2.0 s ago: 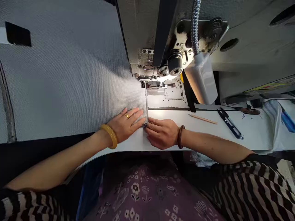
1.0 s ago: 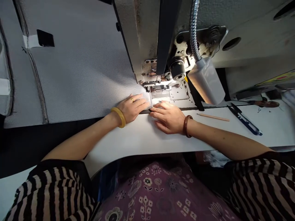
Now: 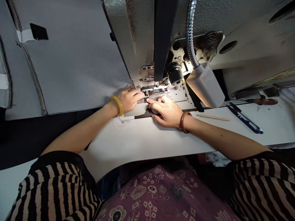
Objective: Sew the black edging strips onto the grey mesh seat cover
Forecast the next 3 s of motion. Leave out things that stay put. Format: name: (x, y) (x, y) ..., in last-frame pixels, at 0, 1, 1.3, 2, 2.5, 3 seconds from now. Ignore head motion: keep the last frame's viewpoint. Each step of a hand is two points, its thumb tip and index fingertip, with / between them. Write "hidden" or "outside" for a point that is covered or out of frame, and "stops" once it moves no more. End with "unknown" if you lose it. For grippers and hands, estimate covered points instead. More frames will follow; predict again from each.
grey mesh and black leather seat cover: (67, 61) (58, 79) (62, 76) (36, 117) (8, 166) (31, 151)
left hand: (135, 98)/(142, 97) (106, 111)/(115, 108) (93, 106)/(99, 93) (25, 175)/(43, 159) (39, 182)/(62, 160) (132, 130)/(131, 126)
right hand: (153, 116)/(149, 109) (155, 115)/(150, 109) (155, 114)/(151, 108) (143, 110)/(142, 96) (131, 113)/(134, 125) (170, 129)/(174, 131)

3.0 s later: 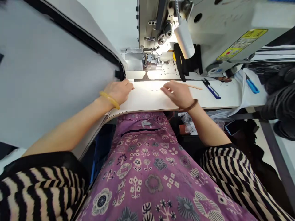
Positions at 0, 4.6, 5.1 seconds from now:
grey mesh and black leather seat cover: (51, 80) outside outside
right hand: (162, 88)/(164, 93) outside (67, 42)/(83, 46)

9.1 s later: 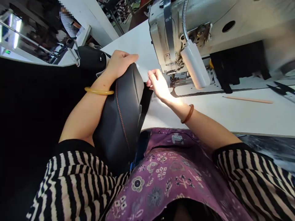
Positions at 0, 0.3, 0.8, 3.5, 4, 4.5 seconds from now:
grey mesh and black leather seat cover: (92, 107) (100, 103) (110, 112) (92, 88) (88, 90) (95, 89)
left hand: (139, 57)/(127, 66) (150, 61)/(145, 70) (151, 76)/(147, 69) (142, 110)/(148, 106) (138, 114)/(137, 116) (152, 99)/(158, 86)
right hand: (145, 70)/(145, 76) (149, 76)/(142, 80) (161, 69)/(161, 84) (144, 100)/(142, 107) (147, 96)/(143, 103) (166, 96)/(162, 98)

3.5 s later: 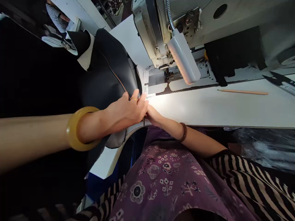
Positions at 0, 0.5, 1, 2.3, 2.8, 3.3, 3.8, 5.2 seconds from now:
grey mesh and black leather seat cover: (78, 89) (73, 92) (83, 90) (92, 89) (92, 83) (91, 85) (85, 97) (86, 102)
left hand: (134, 109)/(141, 105) (129, 114)/(128, 116) (143, 97)/(148, 84) (136, 109)/(146, 96) (132, 102)/(141, 100) (139, 103)/(137, 107) (142, 114)/(145, 117) (129, 96)/(121, 90)
right hand: (137, 98)/(135, 106) (139, 94)/(136, 101) (159, 93)/(156, 95) unknown

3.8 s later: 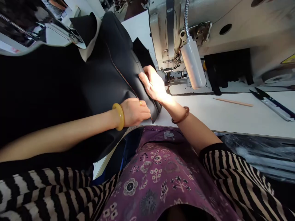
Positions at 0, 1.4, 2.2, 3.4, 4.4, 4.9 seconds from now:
grey mesh and black leather seat cover: (85, 89) (86, 94) (94, 94) (100, 83) (94, 102) (100, 100)
left hand: (142, 113)/(144, 116) (132, 94)/(124, 86) (137, 85)/(136, 93) (140, 80)/(135, 94) (133, 72)/(129, 58) (134, 67)/(132, 62)
right hand: (139, 73)/(142, 80) (138, 85)/(132, 85) (139, 85)/(136, 90) (142, 74)/(149, 87) (147, 75)/(145, 81) (145, 72)/(145, 83)

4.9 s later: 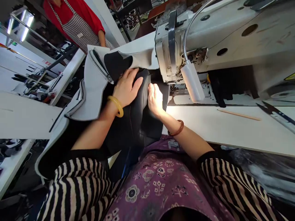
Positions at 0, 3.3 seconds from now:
grey mesh and black leather seat cover: (111, 107) (116, 112)
left hand: (141, 80)/(140, 75) (153, 100)/(158, 94)
right hand: (151, 85)/(151, 94) (204, 100)/(197, 91)

